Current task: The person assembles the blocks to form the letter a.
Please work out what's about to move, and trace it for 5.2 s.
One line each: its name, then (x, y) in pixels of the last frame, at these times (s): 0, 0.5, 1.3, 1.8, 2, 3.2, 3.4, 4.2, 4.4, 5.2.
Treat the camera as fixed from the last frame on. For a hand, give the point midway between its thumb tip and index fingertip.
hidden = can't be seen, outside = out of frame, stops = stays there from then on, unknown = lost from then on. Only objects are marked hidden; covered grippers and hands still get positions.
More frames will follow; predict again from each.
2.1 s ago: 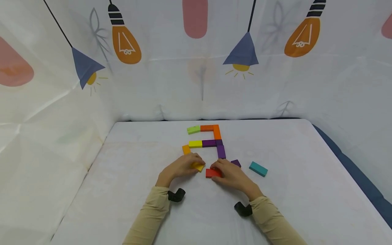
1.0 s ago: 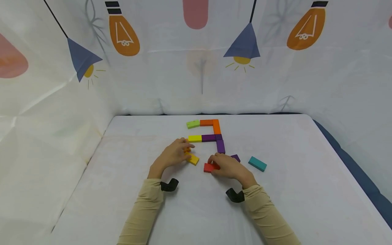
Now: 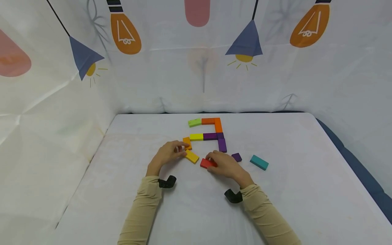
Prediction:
small dark purple square block: (236, 157) (236, 157) (236, 157) (236, 157) (236, 157) (236, 157) (236, 157) (236, 158) (234, 160) (227, 158)
left hand: (188, 151) (189, 152) (194, 162) (194, 161) (194, 161) (194, 160) (195, 160) (201, 165) stops
right hand: (207, 167) (204, 168) (203, 167) (202, 167) (202, 167) (203, 165) (203, 165) (238, 159) (235, 162) (229, 159)

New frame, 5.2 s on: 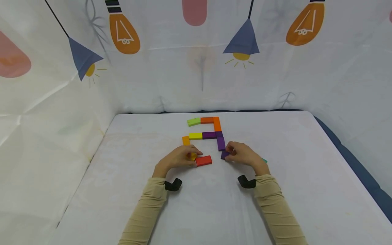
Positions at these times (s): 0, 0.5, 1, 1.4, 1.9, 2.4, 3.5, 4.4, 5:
left hand: (200, 162) (201, 164) (202, 163) (204, 163) (206, 163) (202, 154) (197, 156) (192, 154) (188, 146)
right hand: (228, 157) (225, 157) (225, 158) (224, 158) (224, 159) (226, 157) (219, 154) (213, 160) (221, 153)

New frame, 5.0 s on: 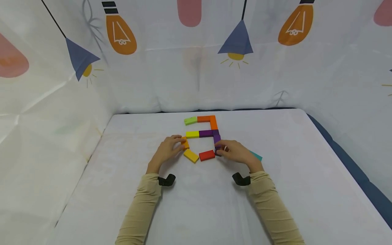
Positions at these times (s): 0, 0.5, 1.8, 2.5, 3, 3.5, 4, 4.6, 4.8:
teal rectangular block: (255, 156) hidden hidden hidden (252, 155) (251, 156) (245, 153) (240, 152) (239, 152)
left hand: (185, 144) (192, 156) (193, 135) (191, 133) (186, 133) (188, 137) stops
right hand: (217, 151) (227, 145) (227, 146) (228, 146) (248, 152) (251, 156) (246, 155) (241, 154) (240, 154)

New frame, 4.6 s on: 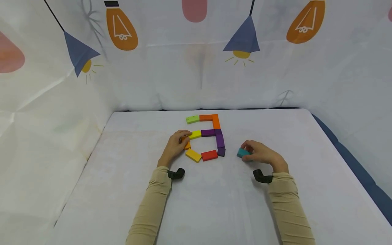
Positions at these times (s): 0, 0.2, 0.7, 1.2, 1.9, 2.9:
teal rectangular block: (244, 154) (243, 154) (241, 154) (237, 153) (233, 153) (232, 153)
right hand: (245, 155) (244, 155) (241, 155) (237, 154) (233, 156) (231, 156)

